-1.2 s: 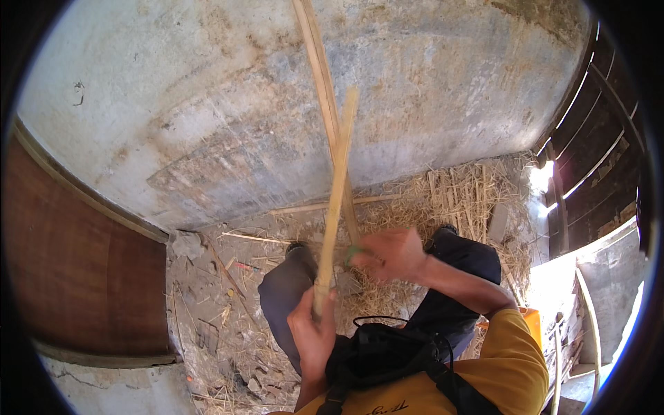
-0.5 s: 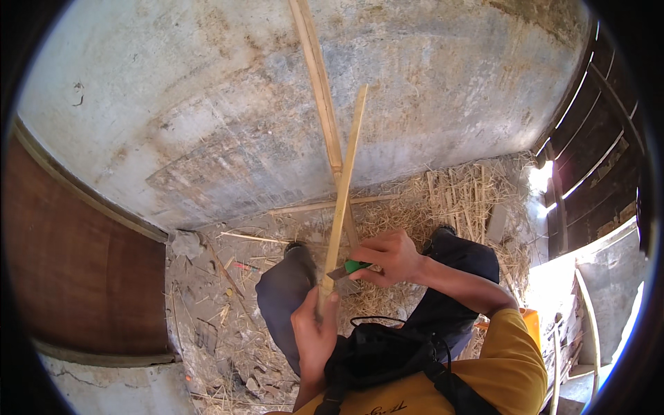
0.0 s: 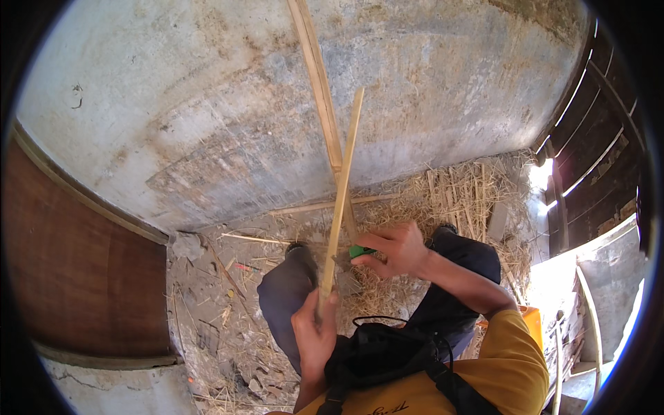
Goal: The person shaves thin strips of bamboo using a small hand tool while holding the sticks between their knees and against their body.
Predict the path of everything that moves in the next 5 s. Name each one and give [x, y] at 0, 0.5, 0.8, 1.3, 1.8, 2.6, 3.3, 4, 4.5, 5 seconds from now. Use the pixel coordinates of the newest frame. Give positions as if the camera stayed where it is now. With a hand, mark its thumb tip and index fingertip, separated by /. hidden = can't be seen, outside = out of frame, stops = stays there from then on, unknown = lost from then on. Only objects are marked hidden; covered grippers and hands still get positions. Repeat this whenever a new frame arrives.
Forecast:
short thin bamboo strip: [339, 203] [339, 216] [348, 230] [355, 241] [366, 250] [338, 211] [349, 234] [342, 215] [337, 212] [336, 224]
green-handled knife: [356, 251] [365, 221] [383, 194] [406, 166] [441, 140] [347, 271] [386, 186] [348, 266] [345, 270] [355, 237]
left hand: [332, 296]/[332, 290] [332, 306]/[330, 303] [335, 316]/[332, 312] [335, 318]/[331, 312] [337, 322]/[329, 311] [331, 300]/[321, 286] [334, 315]/[329, 307] [328, 302]/[334, 296] [328, 299]/[328, 296] [328, 305]/[326, 307]
right hand: [352, 264]/[357, 247] [363, 233]/[369, 218] [380, 199]/[386, 190] [401, 171]/[404, 167] [436, 140]/[436, 143] [348, 284]/[352, 266] [379, 195]/[386, 188] [347, 276]/[351, 260] [345, 280]/[350, 262] [355, 243]/[360, 230]

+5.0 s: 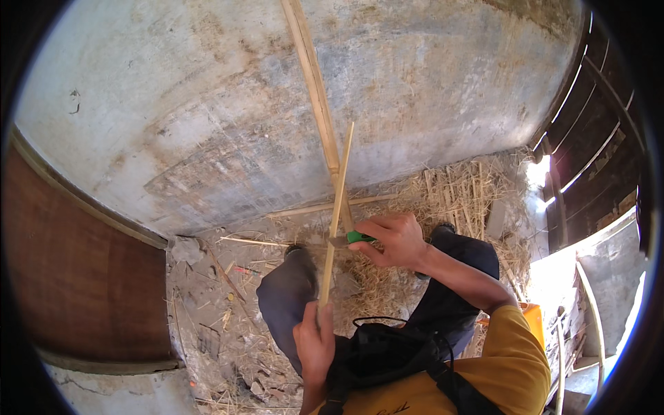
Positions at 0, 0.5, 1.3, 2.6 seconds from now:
short thin bamboo strip: [334, 225] [348, 248] [366, 255] [323, 211]
green-handled knife: [353, 238] [387, 182] [431, 143] [335, 282]
left hand: [328, 306]/[326, 308] [335, 324]/[330, 323] [343, 333]/[337, 333] [341, 307]/[335, 309]
right hand: [353, 243]/[358, 231] [383, 188]/[388, 184] [426, 144]/[426, 149] [337, 293]/[342, 276]

